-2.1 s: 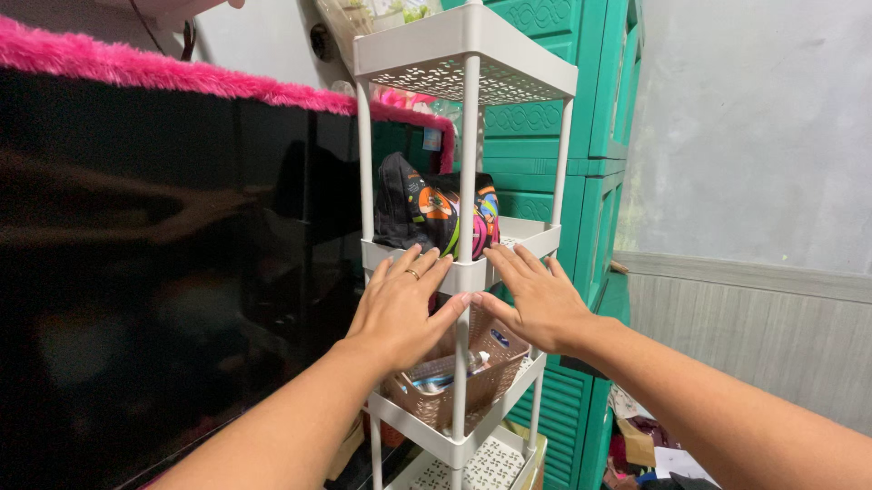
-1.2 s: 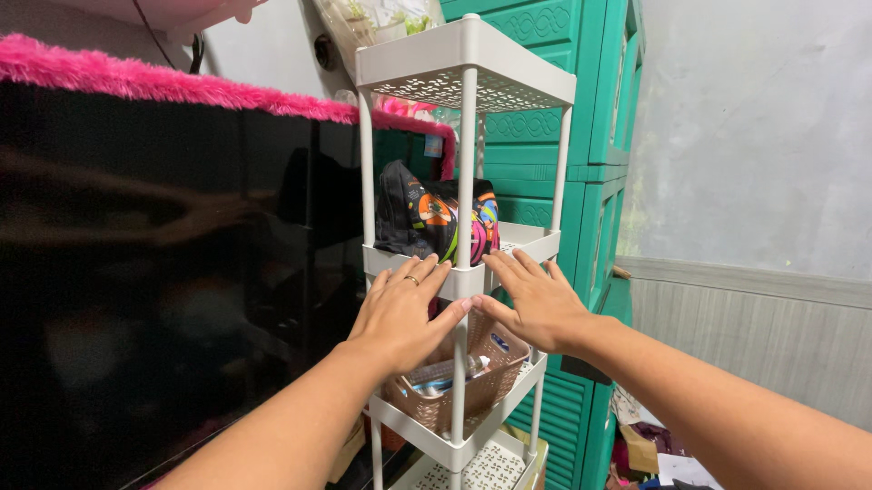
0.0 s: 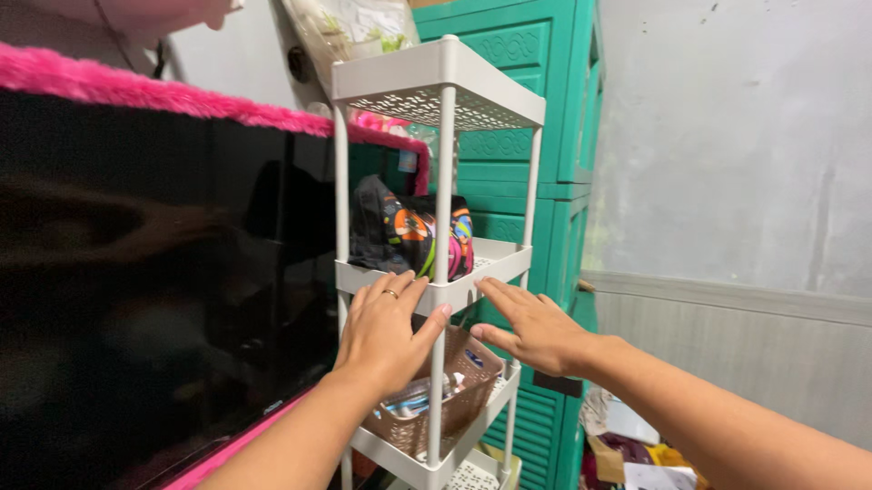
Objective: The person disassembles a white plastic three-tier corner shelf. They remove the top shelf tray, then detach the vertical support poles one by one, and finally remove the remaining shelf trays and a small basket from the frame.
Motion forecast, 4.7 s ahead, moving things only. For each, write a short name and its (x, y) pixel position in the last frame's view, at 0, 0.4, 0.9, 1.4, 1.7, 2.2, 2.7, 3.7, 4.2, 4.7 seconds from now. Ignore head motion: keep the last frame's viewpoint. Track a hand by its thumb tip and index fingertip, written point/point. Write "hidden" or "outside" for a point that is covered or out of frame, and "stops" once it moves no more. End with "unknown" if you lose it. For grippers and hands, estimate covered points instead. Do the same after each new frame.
white plastic tiered shelf rack: (436, 279) (436, 279) (400, 269) (410, 249) (428, 230) (457, 221) (449, 212) (430, 221) (426, 225) (428, 246)
left hand: (443, 310)/(422, 280) (447, 282)/(426, 290) (452, 229)/(438, 198) (437, 192)/(441, 189) (435, 200)/(431, 197) (421, 167)/(413, 150) (452, 82)/(423, 28) (431, 80)/(432, 30) (438, 92)/(424, 24) (464, 164)/(459, 93)
right hand: (477, 329)/(480, 279) (480, 290)/(487, 243) (481, 252)/(493, 205) (451, 110)/(445, 116) (467, 69)/(454, 95) (446, 80)/(430, 94) (449, 79)/(426, 86) (455, 73)/(443, 103) (458, 78)/(430, 104) (487, 146)/(476, 155)

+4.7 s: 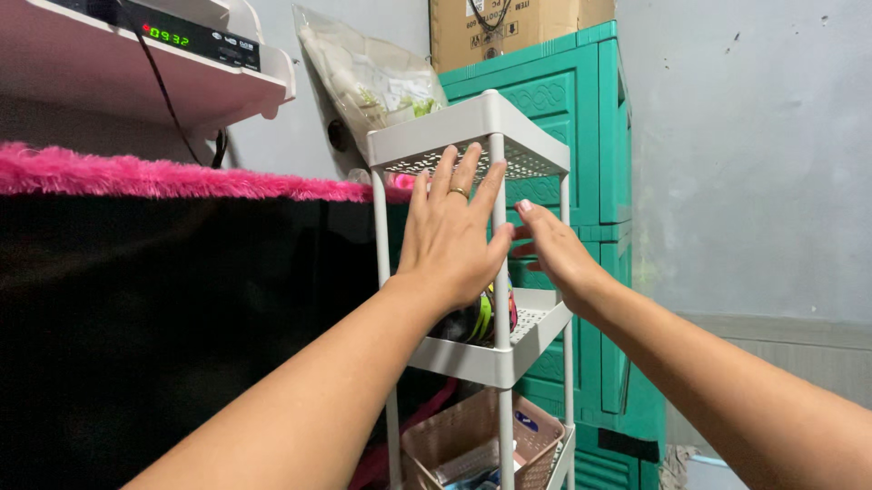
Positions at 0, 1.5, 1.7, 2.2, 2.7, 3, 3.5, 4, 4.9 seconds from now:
white plastic tiered shelf rack: (477, 313) (484, 255) (486, 255) (488, 258) (487, 261) (479, 264) (486, 268) (491, 273) (494, 268)
left hand: (508, 228)/(498, 160) (541, 180)/(551, 132) (542, 176)/(553, 132) (534, 152)/(547, 138) (535, 161)/(550, 133) (522, 139)/(525, 131) (511, 148)/(521, 143) (504, 145)/(512, 124) (485, 133)/(472, 76)
right hand: (526, 205)/(513, 212) (549, 165)/(538, 170) (550, 164)/(535, 169) (554, 160)/(536, 171) (548, 184)/(538, 174) (544, 192)/(540, 164) (553, 197)/(543, 166) (559, 209)/(554, 172) (558, 161)/(547, 168)

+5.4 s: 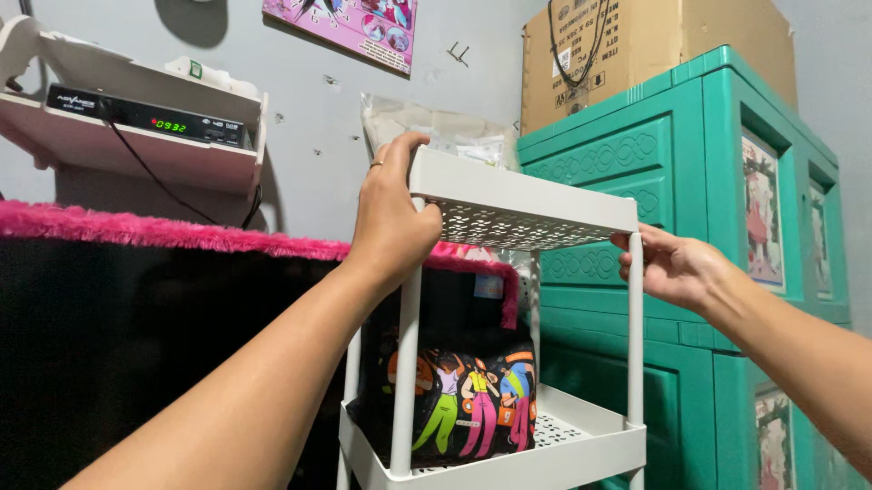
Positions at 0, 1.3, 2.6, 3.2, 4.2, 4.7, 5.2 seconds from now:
white plastic tiered shelf rack: (490, 361) (498, 362) (446, 444) (536, 473) (496, 432) (495, 421) (501, 406)
left hand: (422, 202)/(421, 138) (427, 195)/(414, 129) (399, 355)/(403, 339) (465, 360)/(462, 350) (601, 377)/(569, 353) (604, 391)/(557, 382) (534, 256)/(516, 201)
right hand: (643, 230)/(621, 224) (641, 236)/(621, 226) (470, 414)/(498, 408) (639, 412)/(659, 417) (670, 347)/(681, 317) (601, 209)/(575, 227) (607, 205)/(580, 220)

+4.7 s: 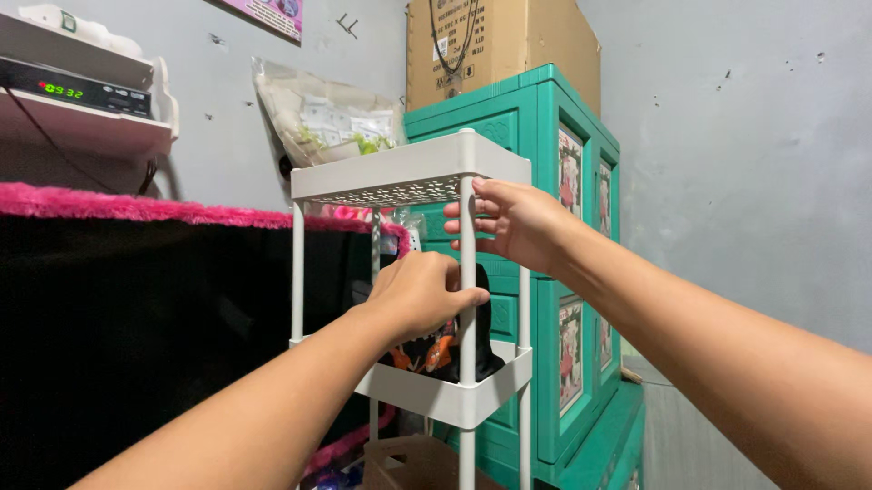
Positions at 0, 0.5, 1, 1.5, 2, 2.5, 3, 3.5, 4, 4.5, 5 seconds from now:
white plastic tiered shelf rack: (411, 333) (413, 325) (413, 324) (411, 317) (408, 316) (421, 319) (413, 310) (411, 298) (434, 297) (461, 294) (464, 289)
left hand: (483, 301)/(452, 302) (436, 214)/(422, 173) (467, 183)/(470, 126) (450, 168)/(466, 116) (444, 171)/(460, 117) (519, 193)/(525, 132) (523, 186)/(503, 150) (519, 189)/(500, 147) (525, 166)/(508, 128) (513, 170)/(520, 130) (498, 154)/(517, 132)
right hand: (480, 182)/(463, 194) (483, 179)/(465, 189) (497, 175)/(472, 188) (491, 164)/(463, 181) (501, 175)/(474, 201) (547, 210)/(541, 223) (543, 190)/(522, 208) (529, 190)/(523, 203) (528, 184)/(512, 192) (531, 172)/(516, 177) (515, 216)/(506, 212)

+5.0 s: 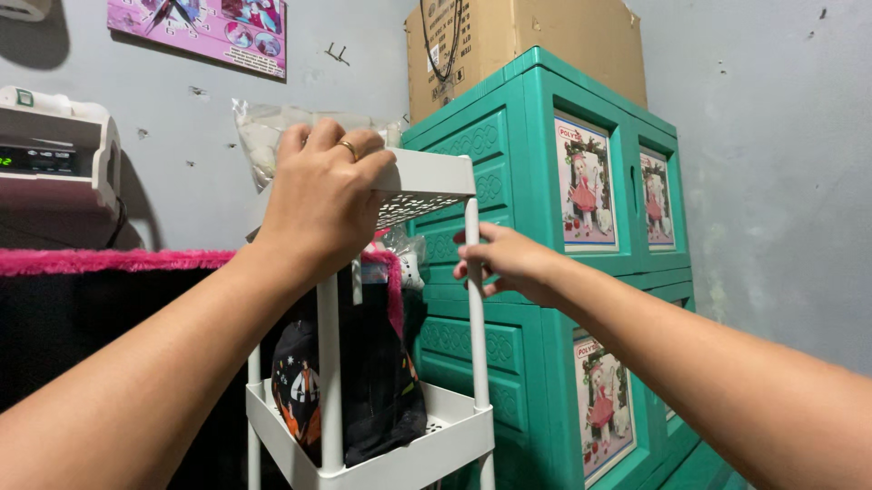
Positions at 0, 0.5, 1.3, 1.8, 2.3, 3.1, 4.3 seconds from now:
white plastic tiered shelf rack: (371, 354) (352, 348) (291, 379) (302, 388) (321, 393) (336, 387) (342, 390)
left hand: (370, 192)/(389, 160) (290, 164)/(296, 159) (261, 247)/(260, 207) (297, 232)/(298, 188) (299, 242)/(281, 196) (223, 284)/(226, 309) (227, 287)/(230, 322)
right hand: (460, 250)/(454, 244) (465, 242)/(482, 230) (298, 383)/(324, 354) (436, 352)/(441, 320) (481, 336)/(481, 310) (474, 328)/(482, 309) (480, 338)/(490, 295)

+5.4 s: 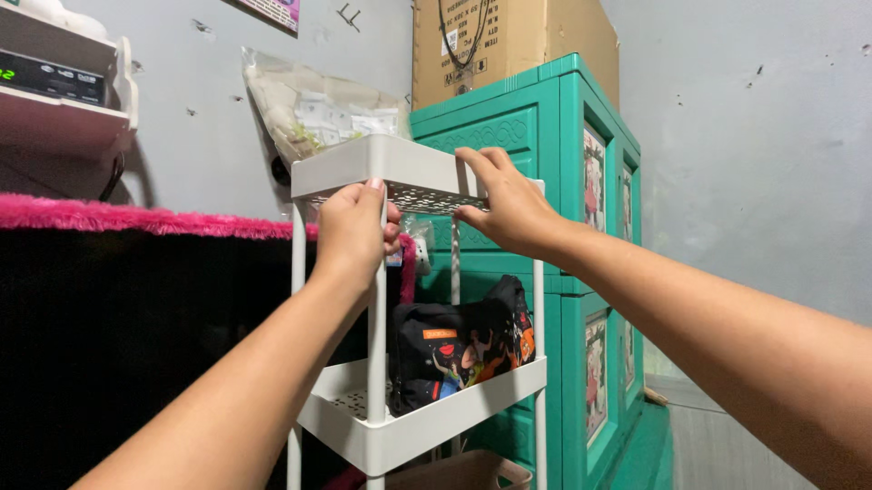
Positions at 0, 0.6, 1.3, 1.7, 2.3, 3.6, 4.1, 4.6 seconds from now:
left hand: (377, 177)/(389, 203) (383, 180)/(391, 199) (384, 180)/(388, 198) (375, 172)/(375, 190) (372, 167)/(376, 189) (309, 198)/(278, 183) (322, 200)/(329, 210) (312, 198)/(298, 195)
right hand: (457, 216)/(458, 151) (451, 200)/(453, 155) (448, 212)/(452, 149) (458, 239)/(453, 166) (422, 198)/(420, 202) (388, 213)/(383, 231) (442, 206)/(457, 150) (456, 193)/(444, 134)

